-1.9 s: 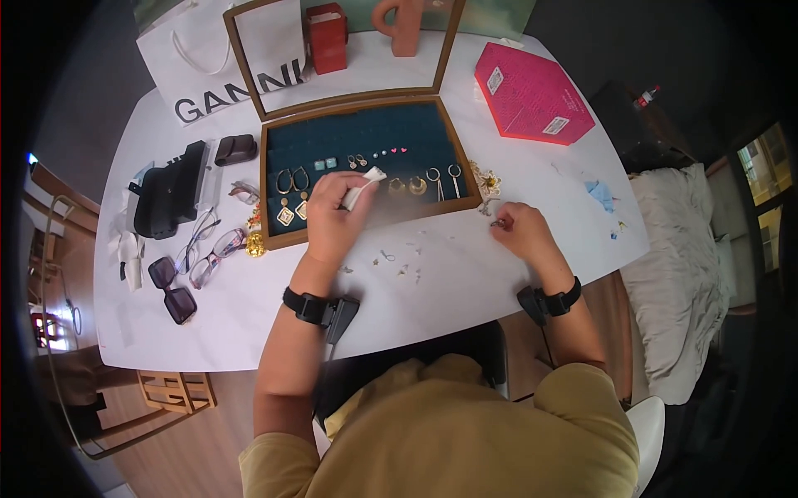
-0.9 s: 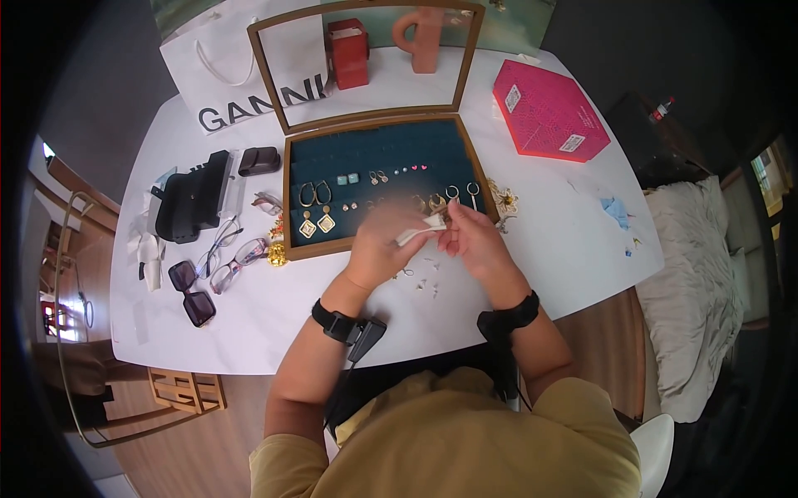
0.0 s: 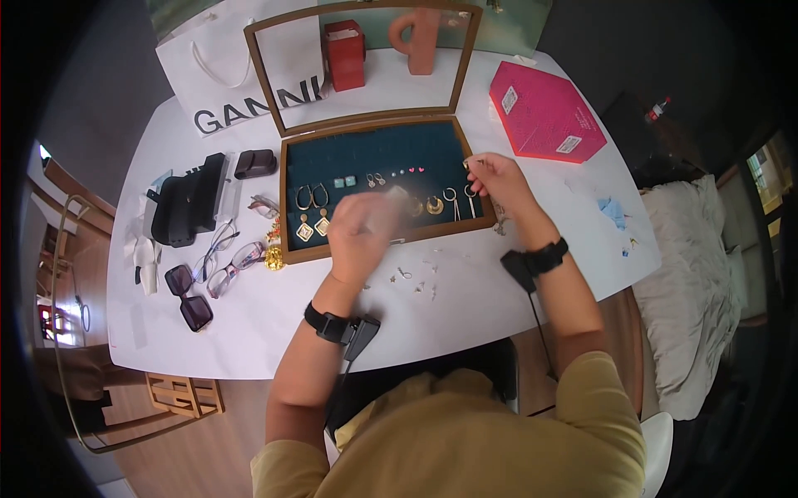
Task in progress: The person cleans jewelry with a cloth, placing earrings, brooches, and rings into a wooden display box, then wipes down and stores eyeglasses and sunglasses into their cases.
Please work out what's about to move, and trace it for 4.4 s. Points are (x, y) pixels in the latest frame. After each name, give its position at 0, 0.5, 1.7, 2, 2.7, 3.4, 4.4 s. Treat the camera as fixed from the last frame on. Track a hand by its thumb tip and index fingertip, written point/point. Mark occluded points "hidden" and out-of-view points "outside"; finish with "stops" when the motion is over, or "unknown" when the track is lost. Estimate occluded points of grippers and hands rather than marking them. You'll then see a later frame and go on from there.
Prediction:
folded white cleaning cloth: (393, 199) (395, 209) (398, 209) (398, 209) (404, 213) (414, 216) (416, 216)
small oblong rose-gold brooch: (468, 164) (435, 130) (437, 128) (440, 130) stops
star-shaped pearl and gold brooch: (505, 204) (505, 204) (505, 204) (505, 204) (505, 204) (504, 190) (439, 148)
left hand: (392, 208)/(387, 203) (401, 213)/(394, 209) (402, 212)/(396, 209) (401, 213)/(395, 209) (406, 214)/(400, 210) (415, 225)/(410, 218) (418, 225)/(412, 219)
right hand: (468, 162)/(463, 166) (433, 129)/(436, 125) (434, 131)/(445, 133) (441, 130)/(451, 124) (497, 204)/(512, 197) (512, 179)/(493, 179) (444, 143)/(434, 148)

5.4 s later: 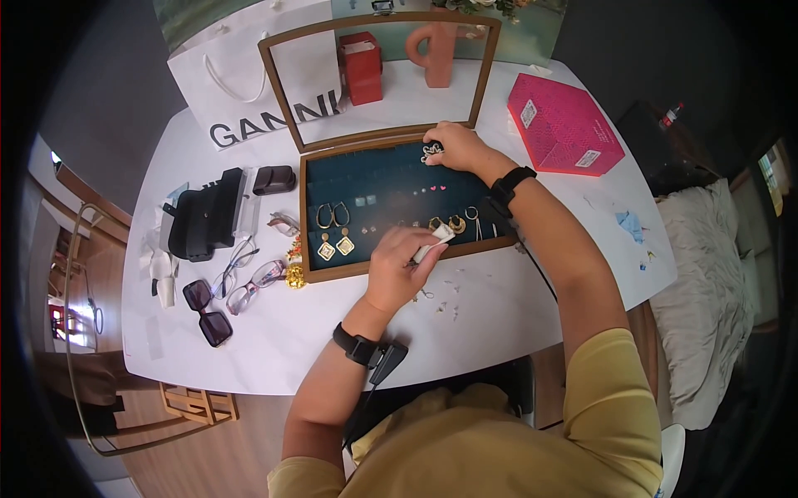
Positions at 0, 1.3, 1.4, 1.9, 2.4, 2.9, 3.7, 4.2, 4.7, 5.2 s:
folded white cleaning cloth: (438, 239) (441, 238) (441, 237) (432, 236) (445, 239) (422, 232) (442, 233) (429, 221) (444, 229) (437, 228)
gold and white piano-shaped brooch: hidden (513, 202) (517, 200) (456, 222) (445, 228) (438, 238) (450, 224) (445, 232) (438, 168) (403, 151)
left hand: (441, 248)/(435, 243) (442, 248)/(436, 243) (440, 248)/(435, 244) (426, 236)/(424, 228) (433, 242)/(439, 233) (416, 232)/(417, 224) (427, 241)/(427, 232) (418, 234)/(421, 225) (432, 242)/(433, 233) (427, 241)/(429, 232)
right hand: (429, 162)/(430, 144) (508, 206)/(512, 197) (511, 203)/(515, 199) (486, 189)/(445, 206) (471, 197)/(427, 213) (471, 200)/(425, 219) (480, 197)/(435, 210) (474, 201)/(434, 213) (440, 168)/(433, 158) (404, 149)/(404, 141)

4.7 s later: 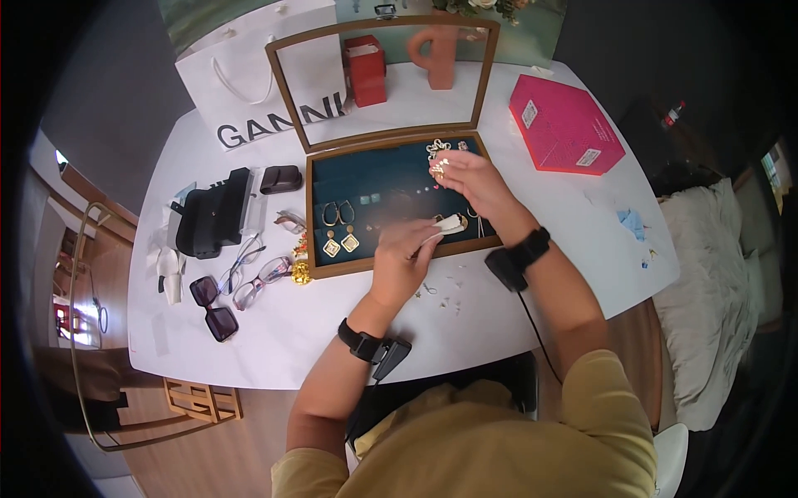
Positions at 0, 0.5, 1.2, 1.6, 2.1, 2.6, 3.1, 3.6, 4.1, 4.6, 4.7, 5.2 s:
folded white cleaning cloth: (446, 225) (440, 224) (440, 223) (444, 222) (437, 216) (431, 210) (434, 213) (427, 208) (412, 203) (443, 223) (441, 225) (433, 235)
gold and white piano-shaped brooch: (440, 167) (407, 151) stops
silver flower sprig brooch: (525, 241) (525, 241) (525, 241) (523, 244) (494, 226) (458, 205) (447, 210) (436, 215) (436, 210) (400, 158) (388, 156) (384, 157)
right hand: (442, 167)/(436, 158) (408, 149)/(408, 141) (490, 164)/(494, 153) (522, 253)/(525, 234) (547, 237)/(543, 232) (471, 201)/(459, 195) (461, 199)/(429, 201) (463, 197)/(428, 200) (457, 206)/(436, 202) (416, 157)/(409, 152) (398, 150)/(394, 146) (387, 156)/(392, 149)

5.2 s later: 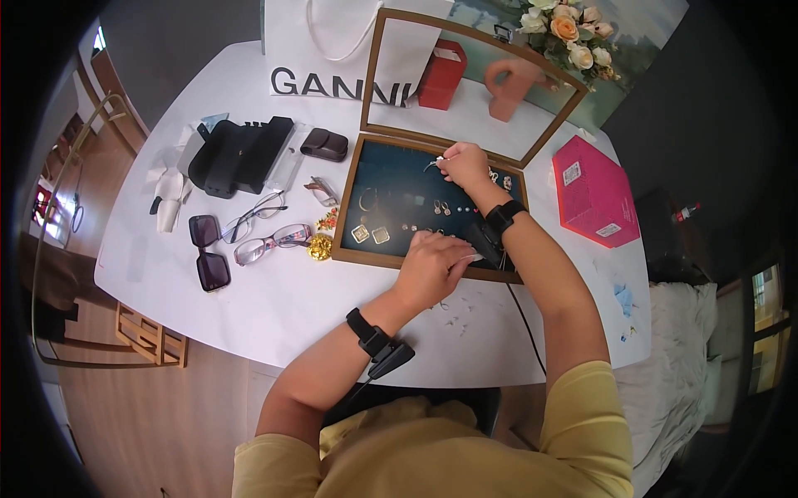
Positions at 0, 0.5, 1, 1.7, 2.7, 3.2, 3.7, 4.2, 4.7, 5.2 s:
folded white cleaning cloth: (473, 256) (474, 255) (469, 230) (445, 299) (445, 281) (449, 277) (486, 249) stops
round gold flower brooch: (320, 248) (320, 248) (320, 248) (320, 248) (317, 248) (321, 251) (449, 241) (460, 258) (467, 263) (463, 258)
left hand: (466, 259)/(469, 254) (467, 258)/(470, 252) (455, 237)/(459, 228) (435, 297)/(439, 289) (320, 249)/(316, 233) (322, 259)/(313, 244) (442, 247)/(442, 228) (460, 269)/(462, 247) (467, 273)/(473, 259) (461, 266)/(468, 253)
right hand: (438, 164)/(444, 159) (431, 168)/(443, 160) (487, 184)/(491, 180) (447, 314)/(449, 290) (451, 293)/(456, 291) (456, 289)/(460, 286) (490, 262)/(491, 251) (488, 268)/(488, 259) stops

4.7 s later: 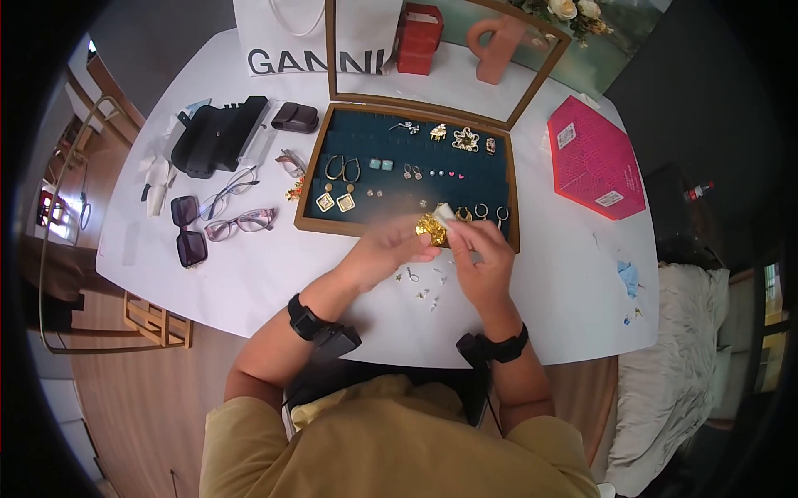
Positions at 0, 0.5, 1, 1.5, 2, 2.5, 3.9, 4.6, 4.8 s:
folded white cleaning cloth: (445, 217) (444, 218) (428, 230) (470, 203) (462, 206) stops
round gold flower brooch: (431, 229) (428, 224) (425, 216) (415, 208) (347, 116) stops
orange and gold brooch: (295, 190) (295, 190) (295, 190) (295, 190) (295, 190) (295, 190) (295, 190) (289, 166) (342, 155)
left hand: (429, 240)/(439, 225) (423, 233)/(434, 219) (416, 224)/(430, 214) (405, 212)/(414, 199) (344, 118)/(342, 114) (342, 125)/(345, 110) (304, 147)/(301, 145) (291, 176)/(281, 170) (339, 171)/(336, 165)
right hand: (451, 236)/(448, 223) (450, 240)/(444, 226) (446, 240)/(439, 229) (473, 219)/(472, 207) (466, 223)/(467, 210) stops

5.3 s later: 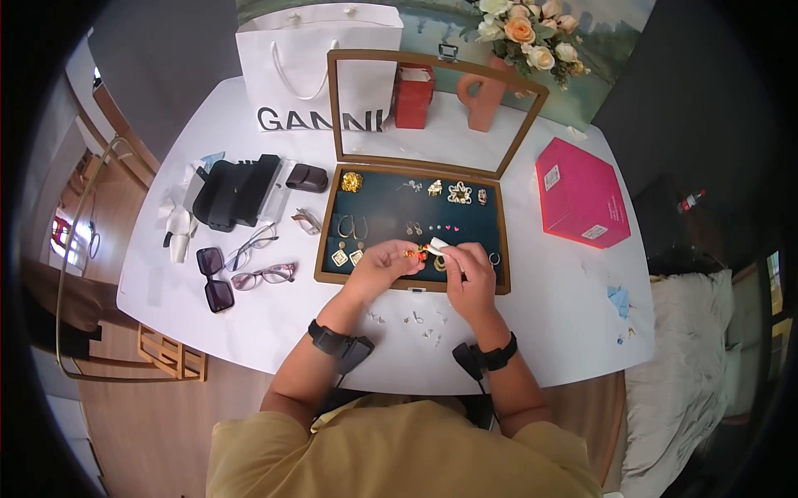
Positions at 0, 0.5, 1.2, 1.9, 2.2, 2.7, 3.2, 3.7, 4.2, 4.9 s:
folded white cleaning cloth: (438, 248) (426, 255) (414, 264) (456, 241) (459, 242) (461, 241) (461, 241) (463, 241) (480, 269) (475, 294)
orange and gold brooch: (418, 253) (414, 259) (426, 257) (417, 256) (383, 223) (384, 180) (385, 181) (389, 186) stops
small silver ring: (418, 319) (418, 319) (418, 319) (418, 319) (418, 319) (418, 319) (418, 319) (418, 319) (430, 305) (449, 283)
left hand: (414, 260)/(419, 250) (415, 271)/(421, 255) (414, 270)/(421, 252) (413, 265)/(417, 255) (392, 227)/(387, 222) (381, 186)/(376, 177) (383, 184)/(380, 167) (382, 317)/(383, 309) (415, 322)/(421, 313) (444, 291)/(447, 285)
right hand: (449, 256)/(446, 249) (434, 269)/(430, 259) (426, 275)/(422, 267) (461, 250)/(460, 242) (463, 250)/(463, 243) (465, 252)/(465, 246) (466, 252)/(466, 246) (465, 249)/(465, 243) (485, 281)/(484, 275) (479, 303)/(478, 296)

